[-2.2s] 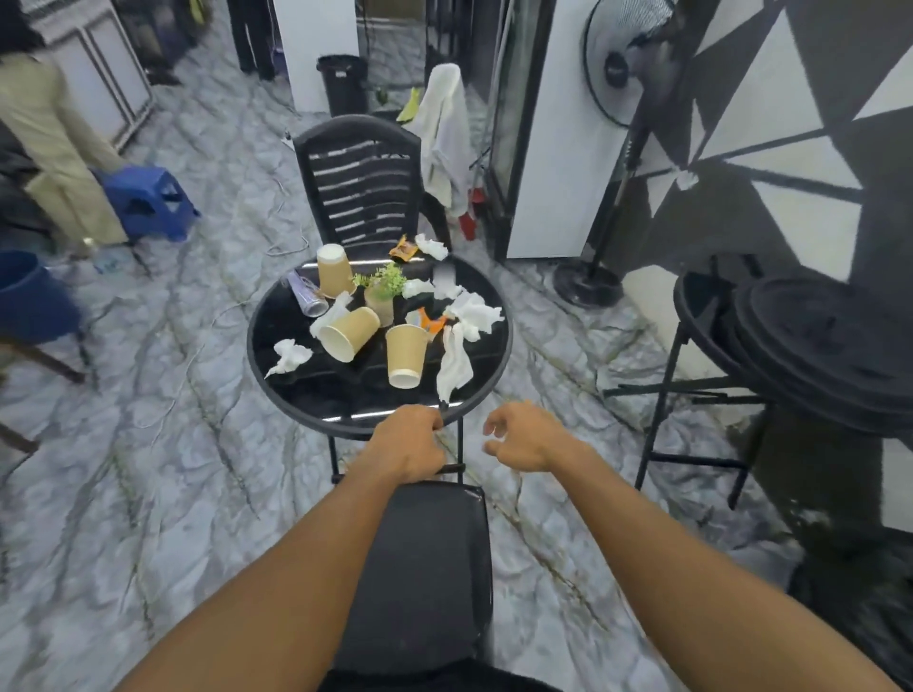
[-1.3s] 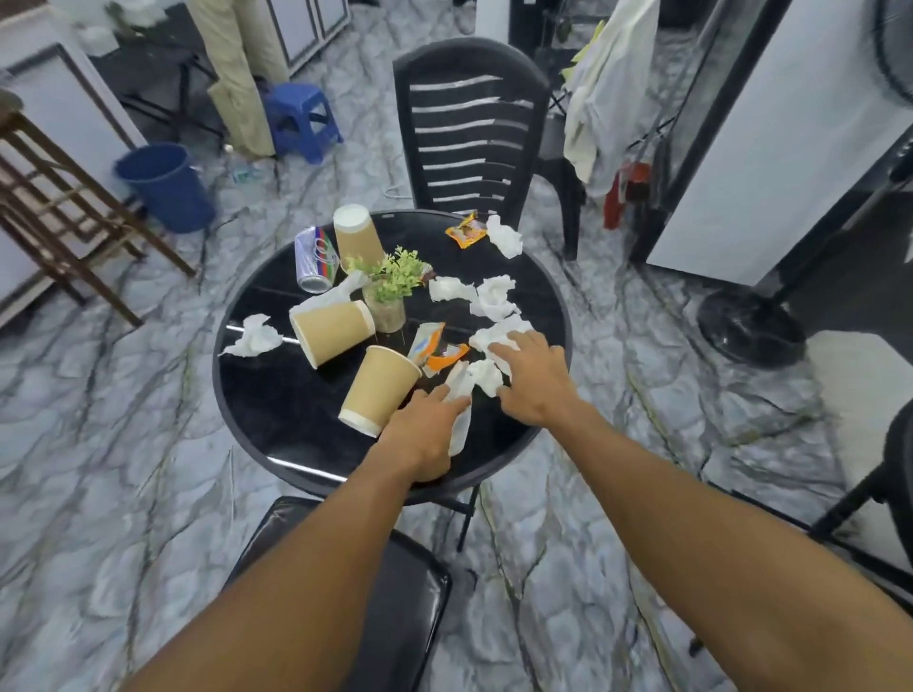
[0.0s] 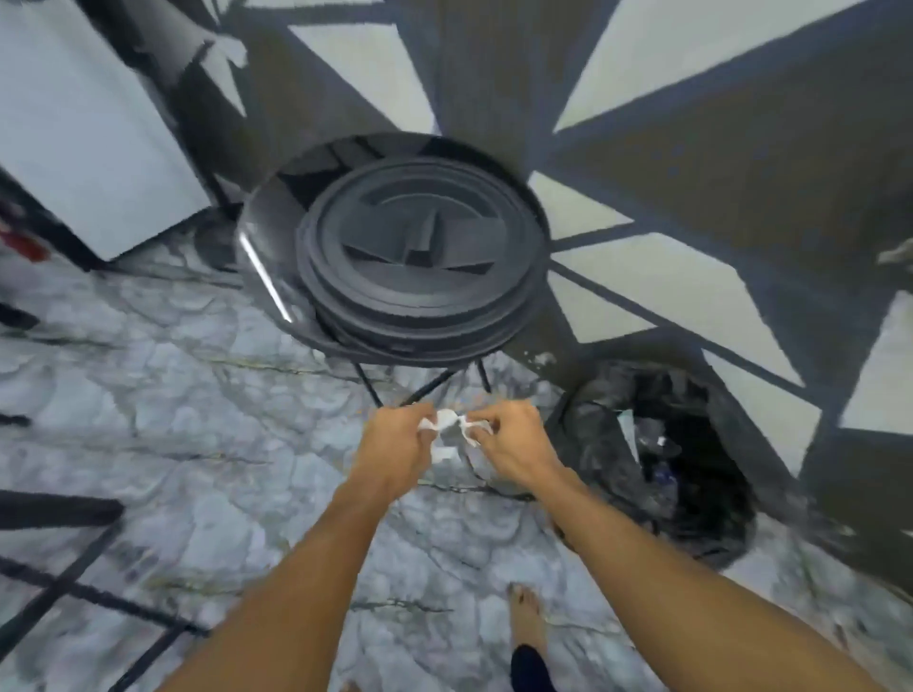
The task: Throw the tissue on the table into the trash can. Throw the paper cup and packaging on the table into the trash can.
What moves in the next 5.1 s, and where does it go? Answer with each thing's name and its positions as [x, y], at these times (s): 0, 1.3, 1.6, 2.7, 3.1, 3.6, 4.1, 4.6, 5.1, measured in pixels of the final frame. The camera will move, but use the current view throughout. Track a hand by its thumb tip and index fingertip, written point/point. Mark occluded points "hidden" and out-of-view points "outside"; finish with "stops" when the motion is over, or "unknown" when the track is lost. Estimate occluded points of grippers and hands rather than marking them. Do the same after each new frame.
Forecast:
crumpled white tissue: [447, 427] [733, 402] [747, 434] hidden hidden hidden hidden hidden hidden
brown paper cup: outside outside outside outside outside outside outside [307, 397] [641, 400]
orange and white wrapper: outside outside outside outside outside outside outside [314, 379] [735, 398]
left hand: [425, 428]/[429, 420] [696, 431]/[709, 433] [710, 426]/[720, 420] [45, 533]/[31, 503] outside outside outside [301, 421]/[243, 360] [682, 412]/[669, 354]
right hand: [471, 430]/[467, 430] [731, 421]/[724, 407] [744, 443]/[732, 430] [102, 497]/[89, 478] outside outside outside [342, 389]/[348, 393] [727, 418]/[728, 420]

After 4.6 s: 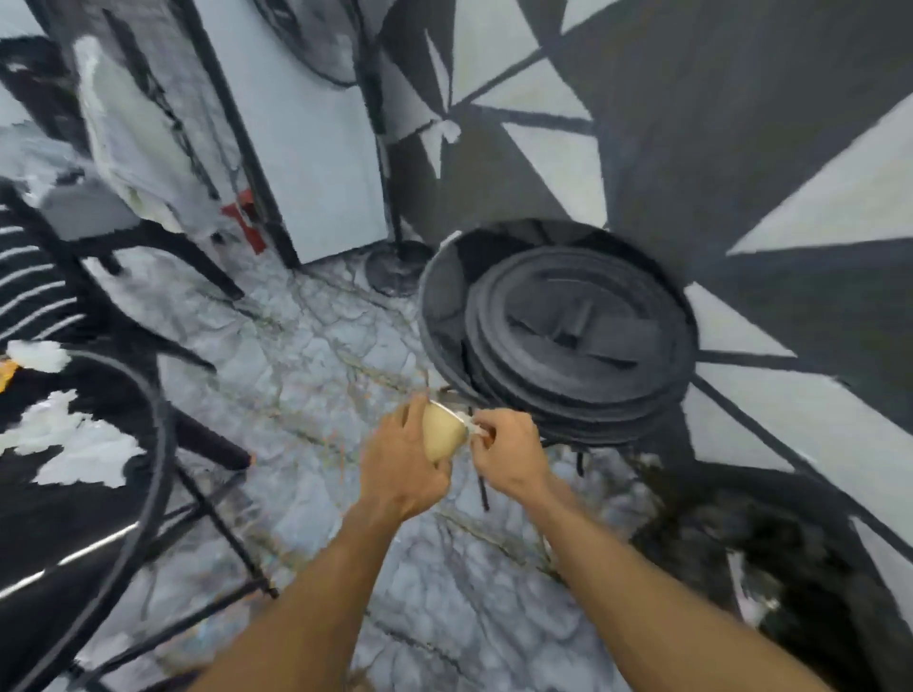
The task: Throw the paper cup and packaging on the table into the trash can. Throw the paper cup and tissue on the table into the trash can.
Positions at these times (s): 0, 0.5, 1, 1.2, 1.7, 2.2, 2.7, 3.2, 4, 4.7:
brown paper cup: [444, 431] [778, 552] [789, 600] [782, 625] [782, 625] hidden hidden hidden hidden hidden
orange and white wrapper: [475, 427] [899, 596] [902, 648] [879, 613] [809, 572] hidden hidden hidden hidden hidden
brown paper cup: outside outside outside outside outside outside outside outside [453, 391] outside
large white tissue: [90, 454] [90, 454] [90, 454] [90, 454] [90, 454] [90, 454] [78, 446] [44, 520] [478, 401] [905, 662]
left hand: [452, 456]/[422, 392] [822, 585]/[818, 515] [876, 620]/[859, 552] [839, 593]/[828, 538] [578, 452]/[581, 435] [49, 537]/[49, 533] outside outside [465, 415]/[445, 374] outside/[908, 561]
right hand: [487, 439]/[495, 446] [882, 615]/[884, 618] [902, 645]/[905, 627] [886, 630]/[876, 616] [617, 457]/[606, 447] [100, 509]/[96, 505] [50, 505]/[29, 484] [52, 534]/[26, 524] [493, 398]/[477, 392] outside

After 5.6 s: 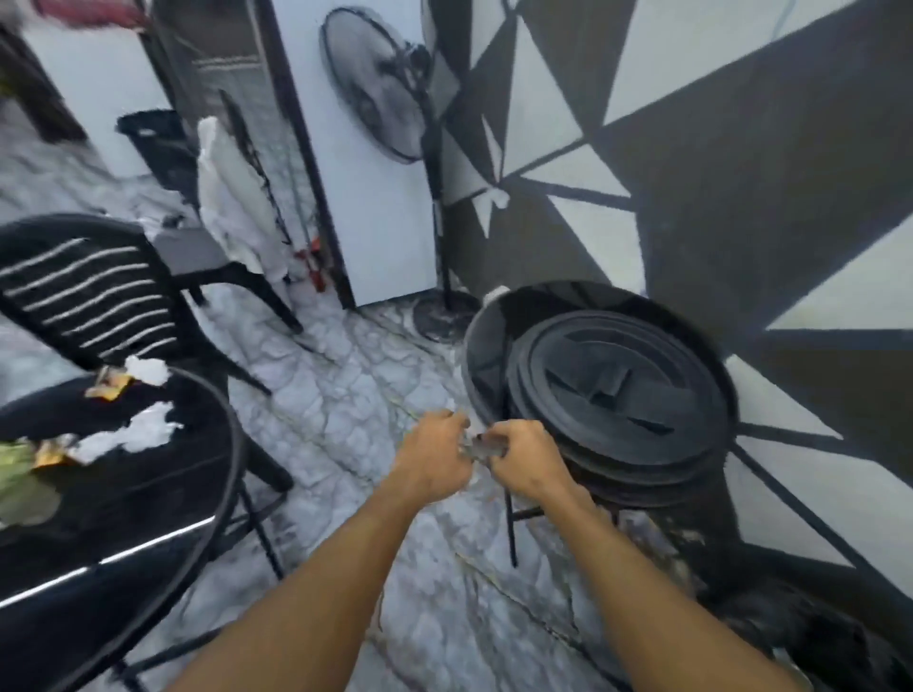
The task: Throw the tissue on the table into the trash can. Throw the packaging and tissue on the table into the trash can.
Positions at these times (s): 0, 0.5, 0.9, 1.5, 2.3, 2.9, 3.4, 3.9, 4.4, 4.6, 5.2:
crumpled white tissue: [138, 431] [138, 431] [138, 431] [147, 435] [167, 425] [484, 433] outside outside hidden hidden hidden
left hand: [470, 455]/[468, 429] [146, 468]/[150, 450] [116, 450]/[99, 436] [125, 444]/[128, 442] [136, 443]/[152, 437] [455, 435]/[457, 442] [868, 666]/[875, 673] outside [801, 567]/[792, 557] [618, 489]/[619, 476] [159, 460]/[160, 431]
right hand: [496, 459]/[486, 452] [183, 459]/[171, 451] [133, 428]/[120, 416] [161, 422]/[146, 431] [189, 417]/[176, 414] [507, 442]/[494, 430] outside outside [827, 588]/[807, 568] [654, 493]/[641, 478] [206, 442]/[194, 432]

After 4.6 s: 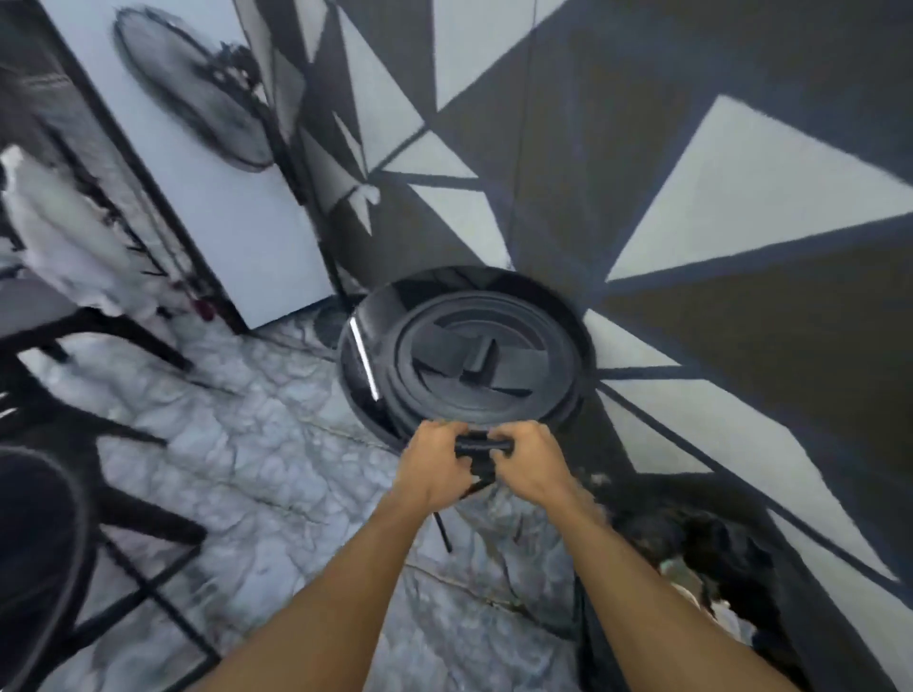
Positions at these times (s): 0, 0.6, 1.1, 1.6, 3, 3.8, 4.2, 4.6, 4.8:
orange snack wrapper: outside outside outside outside [230, 398] [742, 569] [761, 633] [711, 627] [711, 627]
small white tissue: outside outside outside outside [224, 399] [790, 602] [827, 645] [780, 613] [755, 595]
left hand: [462, 462]/[466, 448] outside outside outside [188, 420]/[214, 416] [738, 571]/[746, 564] [764, 607]/[771, 611] [706, 544]/[712, 538] [583, 459]/[590, 453]
right hand: [497, 457]/[488, 445] outside outside outside [248, 414]/[244, 402] [783, 627]/[789, 609] [802, 647]/[818, 639] [736, 580]/[732, 570] [618, 476]/[611, 470]

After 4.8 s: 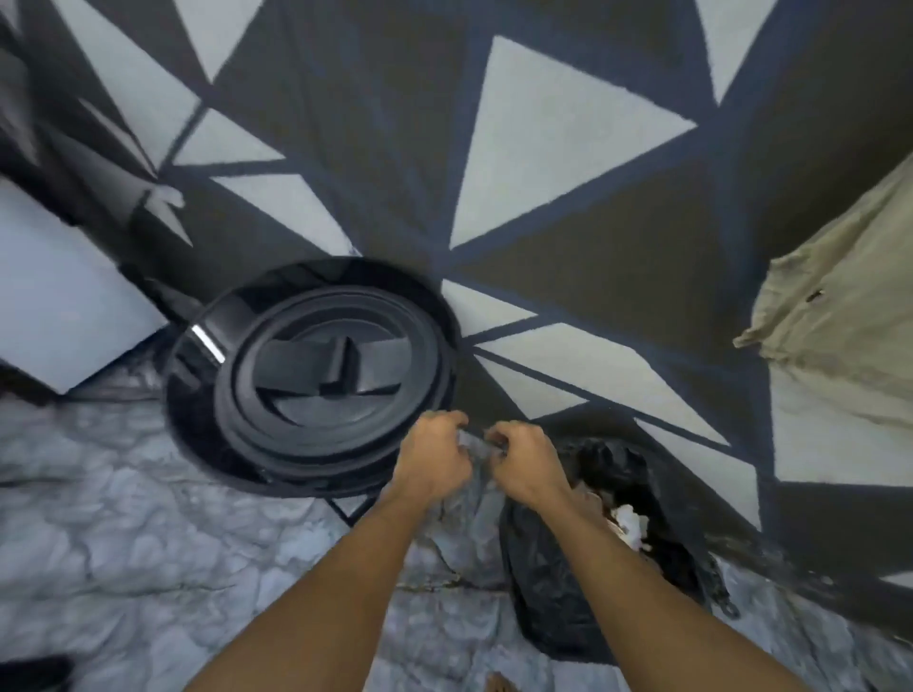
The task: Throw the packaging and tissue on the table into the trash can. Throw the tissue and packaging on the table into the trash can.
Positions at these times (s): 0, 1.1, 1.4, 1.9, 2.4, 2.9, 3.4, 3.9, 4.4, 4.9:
long white tissue: outside outside outside outside outside outside [337, 399] [619, 463] [642, 514] hidden
orange snack wrapper: outside outside outside outside outside outside [346, 414] [656, 482] [652, 524] hidden
left hand: [456, 450]/[463, 439] outside outside outside unknown
right hand: [495, 454]/[489, 448] outside outside outside outside outside [341, 427]/[343, 431] [649, 496]/[647, 478] [674, 507]/[673, 496] [446, 412]/[441, 392]

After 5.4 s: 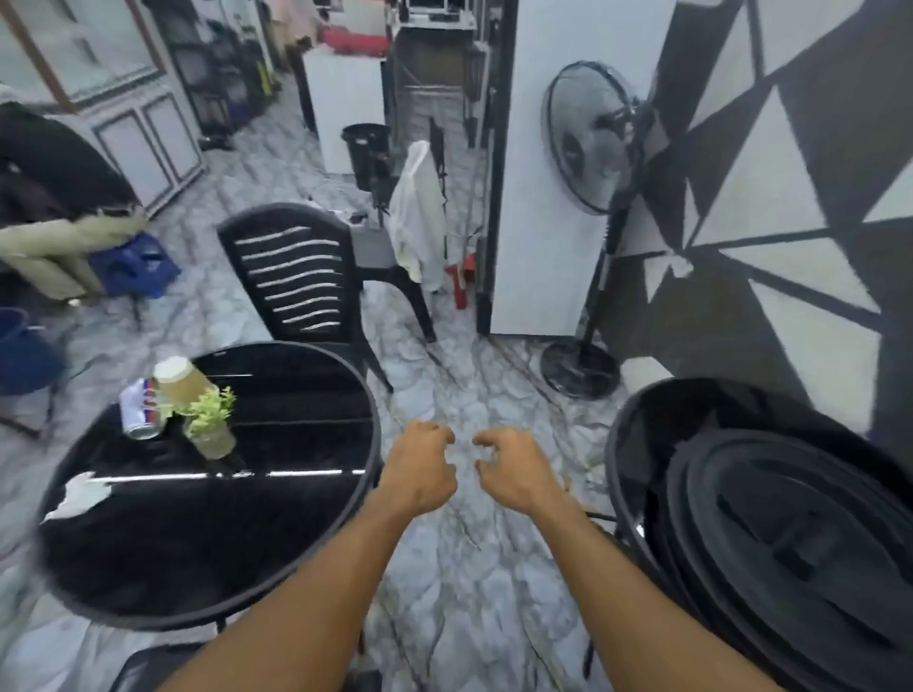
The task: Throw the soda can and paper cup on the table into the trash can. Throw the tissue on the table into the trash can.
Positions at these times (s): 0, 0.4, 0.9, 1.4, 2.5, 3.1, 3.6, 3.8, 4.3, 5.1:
striped soda can: [141, 408] [141, 408] [140, 396] [154, 408] [413, 385] outside outside outside outside hidden
brown paper cup: [184, 382] [184, 382] [177, 381] [184, 392] [444, 404] outside outside outside outside hidden
left hand: [453, 460]/[454, 437] [213, 450]/[216, 443] [137, 399]/[128, 399] [170, 408]/[131, 382] [415, 426]/[408, 366] outside outside outside outside [423, 527]/[417, 484]
right hand: [477, 462]/[473, 440] [234, 427]/[229, 420] [164, 364]/[157, 355] [171, 381]/[161, 369] [429, 405]/[435, 376] outside outside outside outside [440, 528]/[442, 480]

